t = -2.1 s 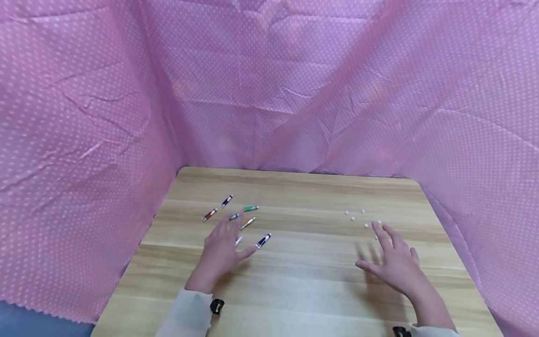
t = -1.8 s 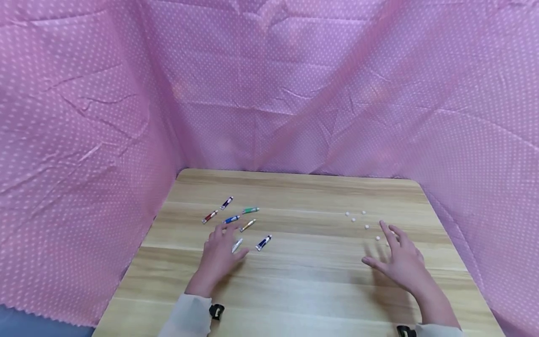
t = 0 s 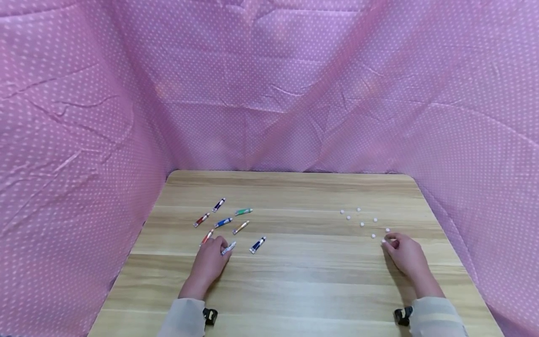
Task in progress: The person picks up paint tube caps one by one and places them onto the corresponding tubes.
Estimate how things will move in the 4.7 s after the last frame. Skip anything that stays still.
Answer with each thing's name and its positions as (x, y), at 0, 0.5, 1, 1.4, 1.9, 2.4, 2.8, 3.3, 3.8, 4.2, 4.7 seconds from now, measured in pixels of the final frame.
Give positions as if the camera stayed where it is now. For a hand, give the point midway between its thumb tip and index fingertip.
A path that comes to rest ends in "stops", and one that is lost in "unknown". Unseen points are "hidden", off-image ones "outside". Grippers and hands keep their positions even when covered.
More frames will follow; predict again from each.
white paint tube: (228, 248) (228, 247) (228, 247) (228, 248) (228, 247) (227, 235) (231, 237) (241, 241) (250, 242) (259, 243) (267, 243)
small white tube cap: (383, 242) (383, 241) (382, 240) (383, 238) (388, 232) (383, 225) (377, 225) (366, 227) (353, 231) (337, 232) (320, 235)
left hand: (226, 249) (226, 249) (225, 249) (225, 250) (224, 247) (225, 235) (230, 236) (241, 240) (248, 242) (257, 243) (263, 243)
right hand: (380, 240) (380, 242) (377, 242) (378, 238) (380, 232) (379, 226) (372, 221) (362, 224) (349, 227) (331, 232) (316, 236)

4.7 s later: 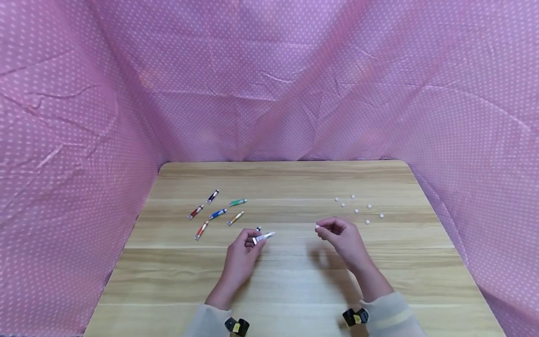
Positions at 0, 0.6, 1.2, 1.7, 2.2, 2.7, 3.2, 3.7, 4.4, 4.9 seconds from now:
white paint tube: (264, 238) (276, 239) (282, 239) (282, 240) (284, 242) (286, 246) (285, 244) (286, 245) (287, 249) (287, 251)
small white tube cap: (317, 227) (303, 233) (296, 236) (294, 237) (297, 241) (301, 245) (299, 243) (300, 244) (298, 247) (299, 249)
left hand: (259, 237) (272, 239) (277, 240) (278, 240) (281, 242) (282, 245) (280, 243) (281, 245) (284, 249) (285, 251)
right hand: (313, 228) (299, 232) (292, 236) (290, 237) (294, 242) (297, 244) (295, 238) (296, 245) stops

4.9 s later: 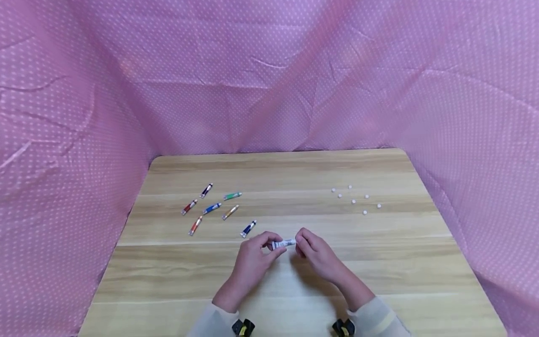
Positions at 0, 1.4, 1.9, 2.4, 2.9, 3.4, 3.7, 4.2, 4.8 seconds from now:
white paint tube: (282, 244) (285, 218) (278, 207) (281, 198) stops
small white tube cap: (295, 242) (295, 217) (288, 206) (289, 197) stops
left hand: (281, 244) (279, 220) (273, 210) (276, 200) (276, 201) (276, 200) (274, 198) (264, 199) (255, 208)
right hand: (292, 243) (332, 217) (368, 204) (382, 199) (379, 202) stops

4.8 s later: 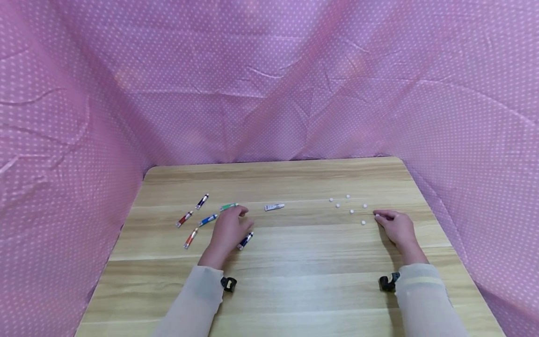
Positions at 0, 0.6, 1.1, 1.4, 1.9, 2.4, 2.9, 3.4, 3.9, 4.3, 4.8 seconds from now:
dark navy paint tube: (246, 241) (248, 237) (244, 237) (245, 238) (241, 236) (240, 231) (243, 229) (246, 231) (253, 234) (259, 236) (269, 235)
small white tube cap: (376, 214) (376, 214) (378, 211) (379, 211) (382, 212) (386, 211) (385, 208) (374, 207) (358, 207) (346, 210) (329, 217)
left hand: (248, 216) (245, 233) (242, 239) (242, 241) (239, 237) (239, 231) (239, 230) (242, 233) (248, 234) (254, 236) (263, 236)
right hand: (372, 214) (372, 212) (375, 210) (375, 209) (379, 210) (380, 208) (380, 206) (370, 205) (353, 206) (341, 209) (325, 217)

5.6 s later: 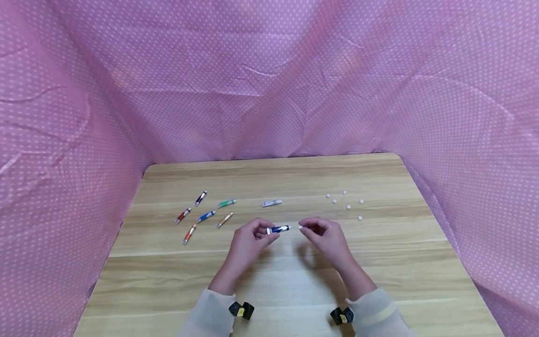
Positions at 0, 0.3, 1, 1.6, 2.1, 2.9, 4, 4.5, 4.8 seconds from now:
dark navy paint tube: (279, 229) (281, 231) (283, 234) (285, 237) (287, 238) (287, 239) (285, 239) (285, 240) (288, 237)
small white tube cap: (300, 227) (296, 229) (295, 232) (298, 236) stops
left hand: (273, 231) (275, 232) (278, 235) (281, 238) stops
right hand: (296, 226) (292, 230) (292, 232) (295, 236) stops

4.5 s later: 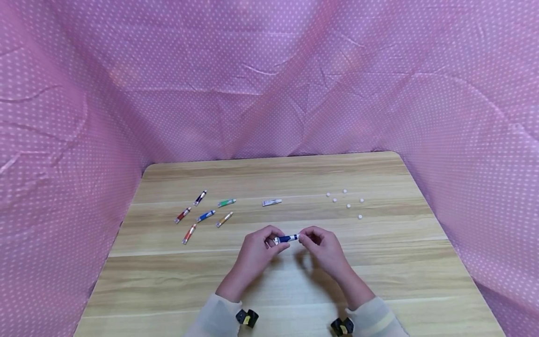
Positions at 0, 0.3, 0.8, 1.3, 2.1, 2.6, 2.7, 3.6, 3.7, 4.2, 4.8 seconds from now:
dark navy paint tube: (286, 240) (288, 236) (288, 233) (282, 226) (276, 215) (271, 212) stops
small white tube cap: (298, 236) (301, 234) (300, 231) (293, 224) (285, 213) (281, 210) stops
left hand: (283, 241) (283, 237) (283, 235) (277, 228) (270, 218) (266, 214) (266, 214) (265, 214) (264, 214) (260, 216) (248, 217)
right hand: (294, 236) (296, 235) (298, 232) (310, 225) (346, 207) (356, 207) (357, 207) (355, 214) stops

